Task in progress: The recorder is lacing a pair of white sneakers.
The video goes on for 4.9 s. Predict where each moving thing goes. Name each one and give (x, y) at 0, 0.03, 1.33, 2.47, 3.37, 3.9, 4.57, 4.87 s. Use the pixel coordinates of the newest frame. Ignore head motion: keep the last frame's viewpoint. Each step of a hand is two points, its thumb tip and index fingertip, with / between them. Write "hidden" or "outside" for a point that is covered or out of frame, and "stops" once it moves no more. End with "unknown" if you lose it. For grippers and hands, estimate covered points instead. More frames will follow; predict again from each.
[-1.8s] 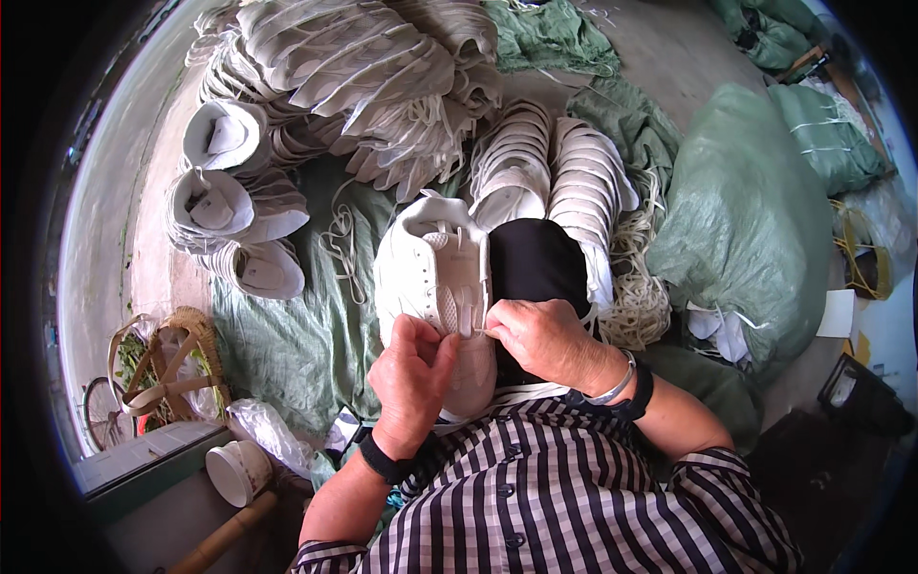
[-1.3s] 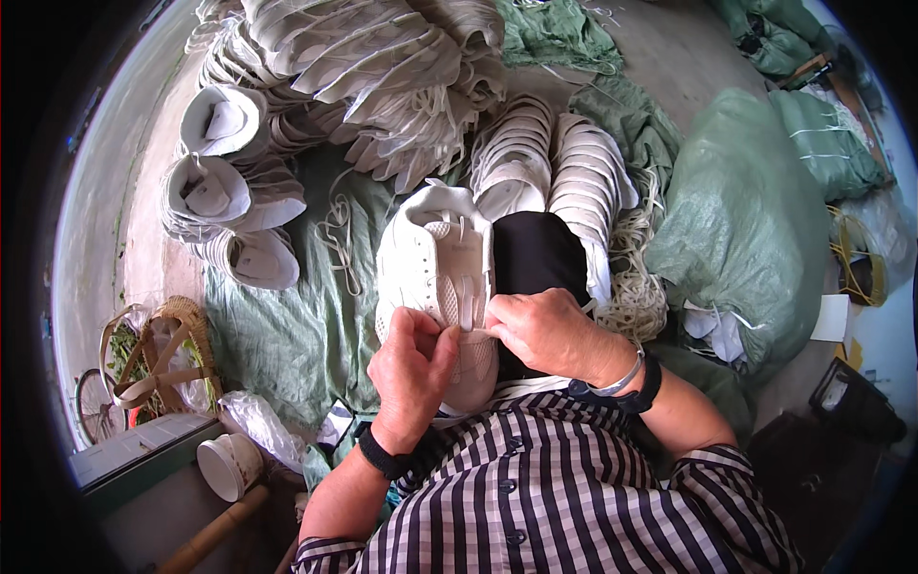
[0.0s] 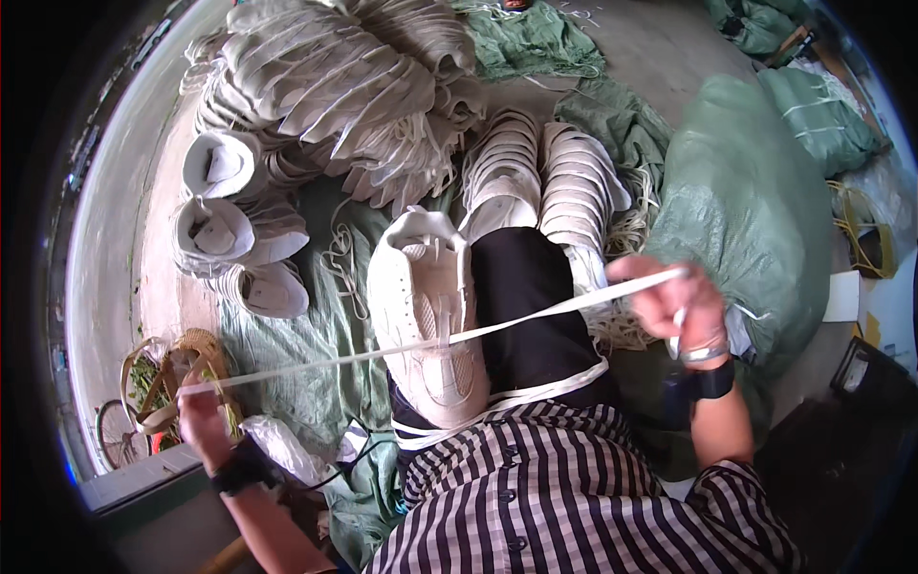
white flat shoelace: (452, 339) (454, 339) (460, 343) (530, 354) (469, 340) (471, 341) (464, 347) (464, 347)
left hand: (183, 385)/(189, 372) (174, 394)/(179, 381) (292, 344)/(304, 335) (419, 363)/(431, 348) (456, 342)/(457, 337) (464, 339)/(464, 336) (459, 349)/(456, 338) (448, 342)/(453, 329)
right hand: (672, 302)/(658, 312) (705, 280)/(694, 287) (511, 379)/(497, 353) (780, 343)/(776, 343) (494, 340)/(497, 341) (490, 343)/(491, 341) (470, 348)/(482, 359) (473, 339)/(471, 318)

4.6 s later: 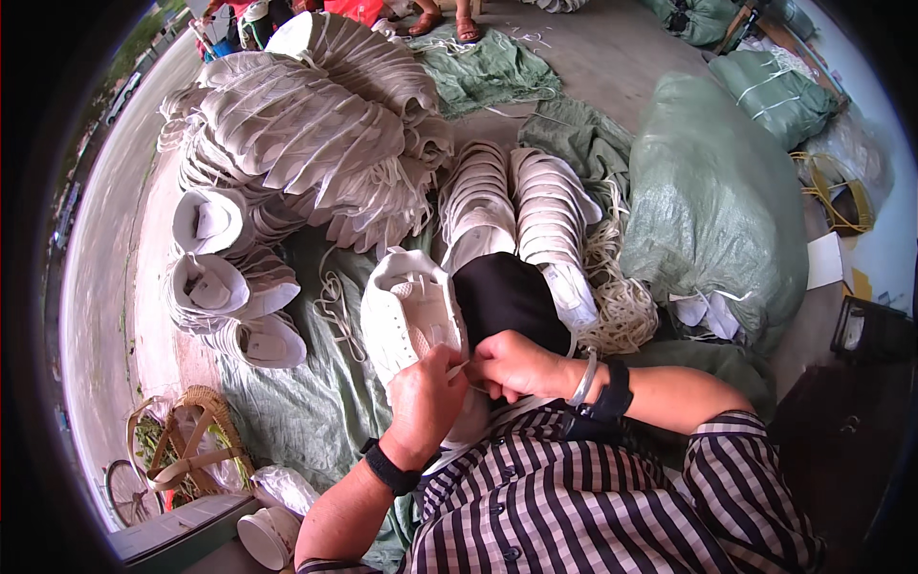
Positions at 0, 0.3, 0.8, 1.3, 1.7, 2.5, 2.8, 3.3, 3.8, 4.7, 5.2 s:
white flat shoelace: (462, 370) (461, 369) (470, 379) (463, 370) (458, 367) (457, 374) (454, 365) (455, 360) (459, 363) (433, 379) (432, 379)
left hand: (458, 372)/(453, 363) (446, 366)/(449, 354) (456, 355)/(446, 361) (400, 329)/(400, 314) (403, 303)/(403, 283) (377, 349)/(367, 302) (399, 376)/(385, 320) (410, 408)/(398, 381) (398, 387)/(402, 380) (419, 394)/(414, 389) (418, 387)/(408, 386)
right hand: (467, 370)/(480, 379) (469, 360)/(464, 342) (470, 373)/(465, 359) (459, 358)/(462, 347) (440, 300)/(449, 294) (410, 316)/(419, 313) (405, 323)/(412, 314) (594, 116)/(572, 130) (494, 391)/(498, 389) (424, 355)/(438, 374) (427, 357)/(434, 375)

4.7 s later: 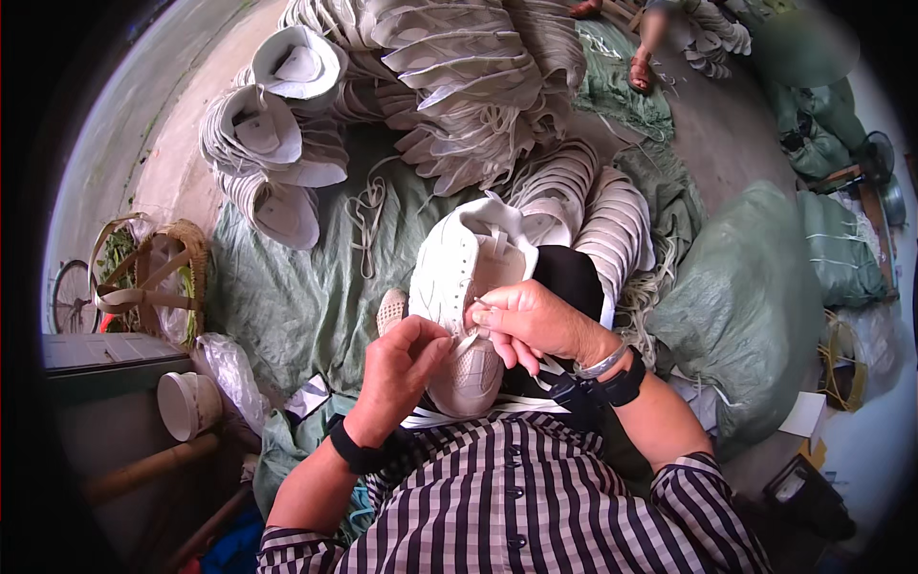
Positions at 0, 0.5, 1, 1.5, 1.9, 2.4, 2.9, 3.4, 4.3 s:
white flat shoelace: (469, 339) (469, 338) (468, 335) (465, 339) (511, 356) (512, 338) (513, 328) (639, 288) (570, 298)
left hand: (443, 346)/(440, 338) (449, 339)/(438, 333) (457, 334)/(439, 323) (454, 335)/(463, 303) (466, 334)/(465, 312) (484, 272)/(488, 279) (491, 331)/(486, 269) (487, 350)/(488, 286) (541, 318)/(545, 319)
right hand: (479, 312)/(478, 337) (480, 316)/(473, 335) (474, 309)/(471, 334) (481, 325)/(483, 322) (488, 301)/(492, 293) (546, 219)/(519, 238) (560, 196)/(536, 208) unknown

